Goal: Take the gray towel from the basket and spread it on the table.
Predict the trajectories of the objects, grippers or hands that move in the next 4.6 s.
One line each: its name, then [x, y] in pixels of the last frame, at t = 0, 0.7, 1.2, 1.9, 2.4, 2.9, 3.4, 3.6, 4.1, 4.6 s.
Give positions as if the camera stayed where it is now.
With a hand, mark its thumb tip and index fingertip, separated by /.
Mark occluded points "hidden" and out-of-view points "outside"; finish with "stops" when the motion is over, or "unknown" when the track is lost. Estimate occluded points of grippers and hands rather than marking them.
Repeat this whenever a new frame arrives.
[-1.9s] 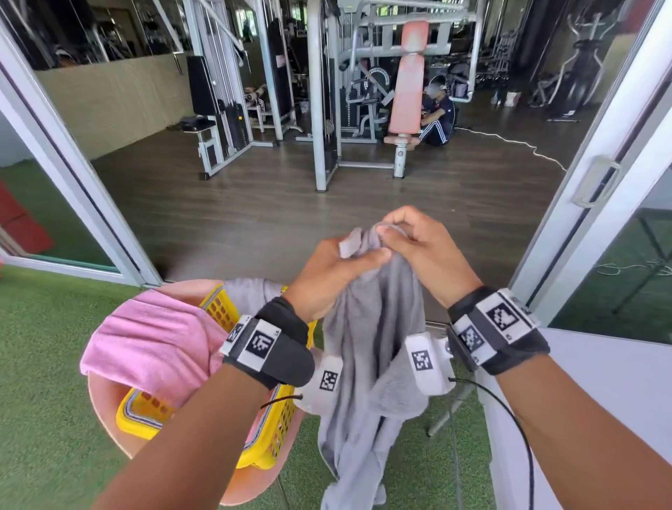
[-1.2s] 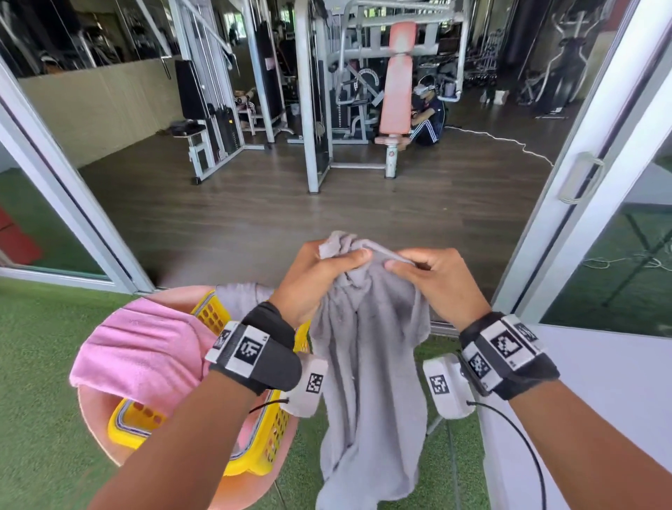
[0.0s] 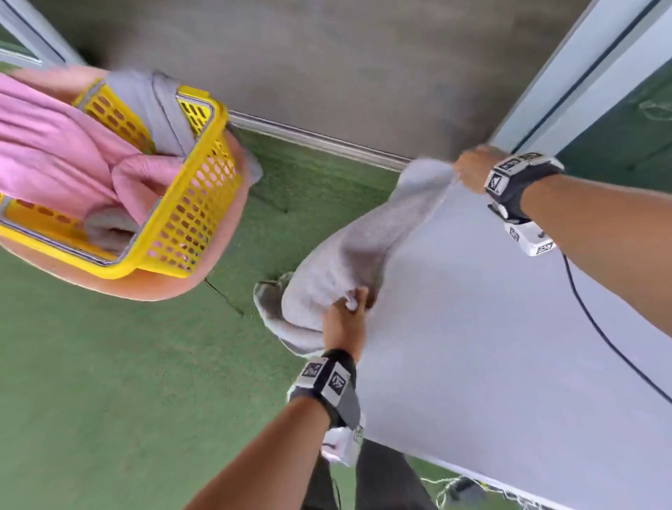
large gray towel: [341, 258] [485, 298] [600, 345] outside outside outside outside outside outside outside
left hand: [366, 290]/[366, 308] [459, 396]/[469, 331] [628, 463]/[613, 386] outside outside outside outside outside outside outside
right hand: [464, 177]/[464, 179] [475, 279]/[497, 242] [604, 326]/[618, 282] outside outside outside outside outside outside outside

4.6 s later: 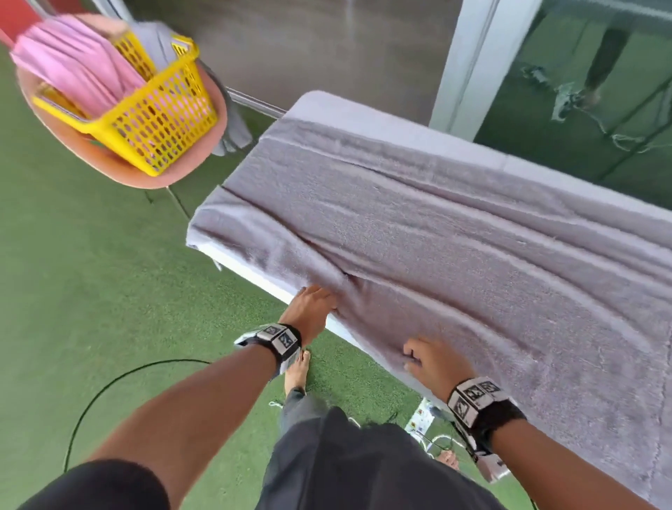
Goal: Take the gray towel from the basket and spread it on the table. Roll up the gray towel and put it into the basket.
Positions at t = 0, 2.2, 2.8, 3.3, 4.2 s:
large gray towel: [430, 268] [227, 55] [227, 55] [227, 55] [322, 56]

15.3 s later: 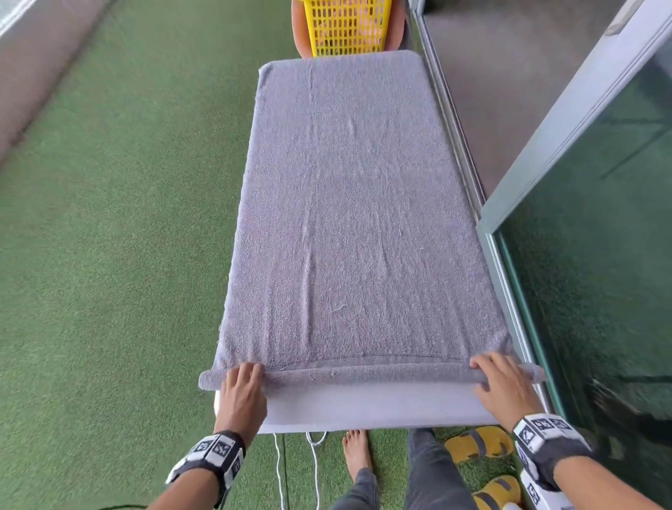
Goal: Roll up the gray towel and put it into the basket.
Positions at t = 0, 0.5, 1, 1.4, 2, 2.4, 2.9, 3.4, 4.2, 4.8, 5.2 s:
large gray towel: [357, 221] [357, 218] [356, 218] [356, 221] [357, 217] [359, 219] [359, 221] [357, 218] [361, 261] [363, 256] [365, 267]
left hand: [247, 407]/[263, 383] [249, 389]/[258, 373] [256, 382]/[260, 392] [246, 402]/[259, 380] [245, 384]/[252, 369] [250, 395]/[258, 384] [246, 397]/[260, 374] [239, 366]/[259, 341] [262, 422]/[275, 418] [262, 398]/[266, 374] [265, 409]/[273, 406]
right hand: [480, 388]/[470, 371] [487, 382]/[481, 375] [486, 381]/[476, 376] [487, 395]/[476, 380] [488, 379]/[484, 372] [483, 385]/[468, 363] [485, 388]/[474, 370] [481, 357]/[464, 340] [483, 411]/[474, 403] [481, 389]/[477, 366] [480, 405]/[473, 388]

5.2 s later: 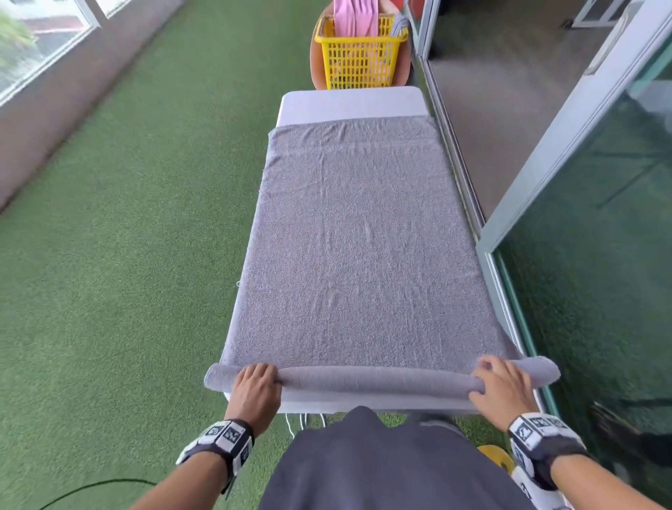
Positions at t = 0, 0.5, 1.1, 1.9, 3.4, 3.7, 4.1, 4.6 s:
large gray towel: [368, 258] [368, 263] [366, 258] [365, 275] [364, 277] [363, 285] [365, 287] [365, 291]
left hand: [271, 382]/[277, 382] [263, 379]/[273, 356] [269, 366]/[271, 340] [279, 376]/[280, 372] [277, 354]/[284, 332] [287, 385]/[292, 372] [290, 395]/[291, 368] [289, 383]/[297, 369]
right hand: [472, 390]/[466, 375] [470, 380]/[461, 366] [474, 357]/[475, 338] [470, 380]/[462, 370] [453, 354]/[445, 331] [445, 386]/[441, 367] [443, 390]/[439, 355] [443, 385]/[436, 355]

